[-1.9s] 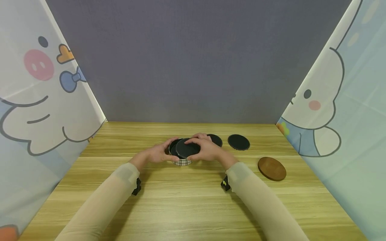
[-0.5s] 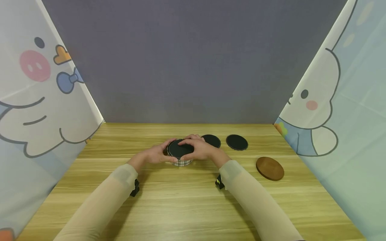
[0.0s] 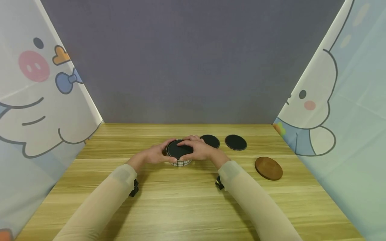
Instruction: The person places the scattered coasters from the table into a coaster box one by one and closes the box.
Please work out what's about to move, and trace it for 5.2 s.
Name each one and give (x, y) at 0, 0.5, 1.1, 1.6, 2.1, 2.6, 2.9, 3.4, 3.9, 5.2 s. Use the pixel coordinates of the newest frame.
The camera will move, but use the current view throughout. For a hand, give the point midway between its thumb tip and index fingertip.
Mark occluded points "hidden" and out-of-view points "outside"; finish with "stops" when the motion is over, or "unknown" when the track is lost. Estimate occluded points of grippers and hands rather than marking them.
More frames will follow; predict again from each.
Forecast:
black round coaster: (236, 142) (236, 142) (236, 142) (236, 142) (234, 143) (234, 142) (234, 143) (235, 150) (234, 155) (221, 153)
right hand: (177, 154) (177, 154) (178, 155) (203, 144) (228, 141) (233, 142) (233, 144) (233, 151) (233, 156) (219, 156)

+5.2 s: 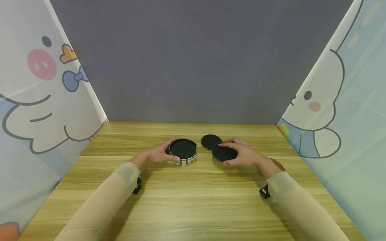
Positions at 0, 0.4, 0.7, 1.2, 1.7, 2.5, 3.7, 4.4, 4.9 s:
black round coaster: (224, 153) (213, 151) (204, 147) (190, 147) (184, 148) stops
black round coaster: (211, 141) (211, 141) (211, 141) (211, 141) (211, 141) (211, 141) (210, 142) (210, 145) (215, 153)
right hand: (222, 156) (209, 154) (200, 151) (186, 150) (180, 152) (180, 153) (210, 143) (210, 148) (214, 157)

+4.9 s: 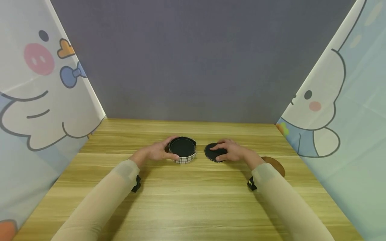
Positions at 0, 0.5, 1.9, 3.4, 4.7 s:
black round coaster: (215, 152) (218, 158) (216, 154) (186, 146) (182, 146)
right hand: (214, 156) (217, 162) (213, 159) (182, 150) (180, 150)

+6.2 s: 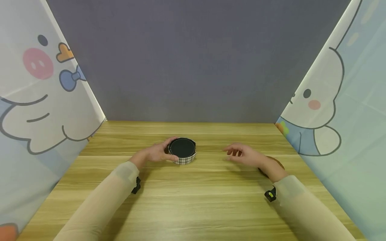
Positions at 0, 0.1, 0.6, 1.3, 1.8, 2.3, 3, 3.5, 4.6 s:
brown round wooden lid: (273, 165) (273, 165) (273, 165) (270, 170) (269, 170) (257, 163) (232, 154) (213, 149) (183, 147)
right hand: (227, 156) (233, 158) (262, 164) (265, 166) (268, 173) (256, 165) (231, 156) (211, 150) (179, 149)

